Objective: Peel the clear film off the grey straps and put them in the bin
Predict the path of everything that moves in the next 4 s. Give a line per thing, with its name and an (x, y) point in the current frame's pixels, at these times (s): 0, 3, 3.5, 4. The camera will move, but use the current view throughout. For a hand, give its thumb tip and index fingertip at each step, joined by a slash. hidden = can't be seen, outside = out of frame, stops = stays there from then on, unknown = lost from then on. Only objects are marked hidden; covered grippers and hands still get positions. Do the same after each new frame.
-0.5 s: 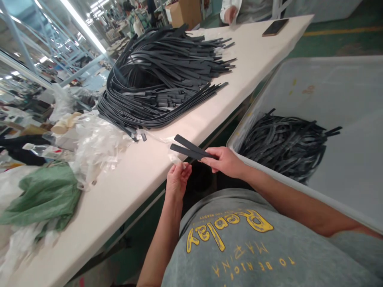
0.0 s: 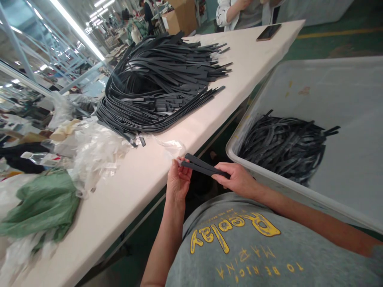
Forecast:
grey strap: (200, 169) hidden (164, 172) (209, 227)
grey strap: (205, 165) hidden hidden (365, 163)
clear film sleeve: (171, 148) hidden (164, 172) (209, 227)

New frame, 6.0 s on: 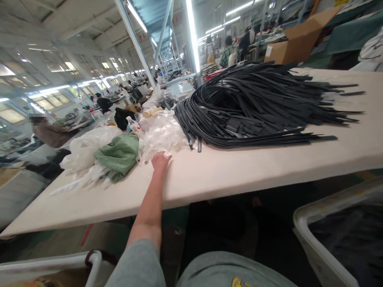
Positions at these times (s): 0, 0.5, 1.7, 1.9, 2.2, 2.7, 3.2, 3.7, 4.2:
grey strap: hidden (327, 267) (233, 185) (234, 179) (205, 189) (217, 174) (239, 178) (246, 207) (244, 207)
clear film sleeve: hidden (178, 154) (178, 174) (178, 173) (186, 181) (197, 173) (203, 171) (215, 173) (213, 174)
left hand: (170, 157)/(167, 154) (188, 164)/(188, 166) (186, 193)/(190, 191) (187, 196)/(191, 194) (199, 210)/(204, 205) (185, 225)/(187, 233) (223, 193)/(221, 196) (239, 187)/(239, 191) (237, 189)/(237, 193)

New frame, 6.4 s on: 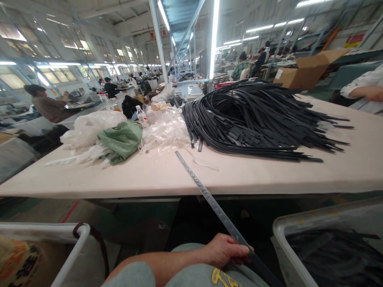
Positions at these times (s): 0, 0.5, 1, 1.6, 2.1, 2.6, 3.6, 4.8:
grey strap: (220, 214) (207, 195) (220, 251) (276, 241) (292, 254) hidden hidden hidden
clear film sleeve: (206, 195) (202, 190) (220, 251) (269, 257) (277, 261) hidden hidden hidden
left hand: (251, 250)/(252, 251) (194, 178)/(198, 178) (217, 190)/(218, 183) (272, 235)/(270, 218) (261, 263)/(264, 256) (217, 215)/(222, 217) (214, 192)/(221, 192) (208, 201)/(205, 199)

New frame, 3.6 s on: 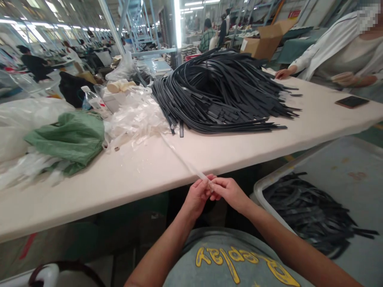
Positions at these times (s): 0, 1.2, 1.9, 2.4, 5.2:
left hand: (207, 179)/(213, 177) (202, 190)/(198, 188) (214, 201)/(213, 198) (206, 192)/(208, 197) unknown
right hand: (208, 184)/(208, 192) (183, 177)/(183, 181) (185, 176)/(188, 178) (203, 146)/(201, 144) unknown

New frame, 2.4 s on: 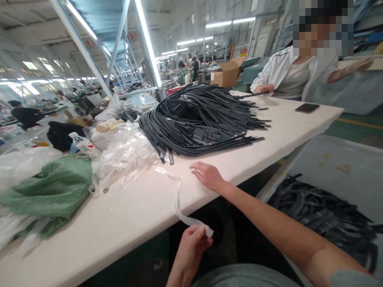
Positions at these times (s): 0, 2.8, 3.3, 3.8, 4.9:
clear film sleeve: (178, 199) hidden (184, 190) (158, 137) hidden

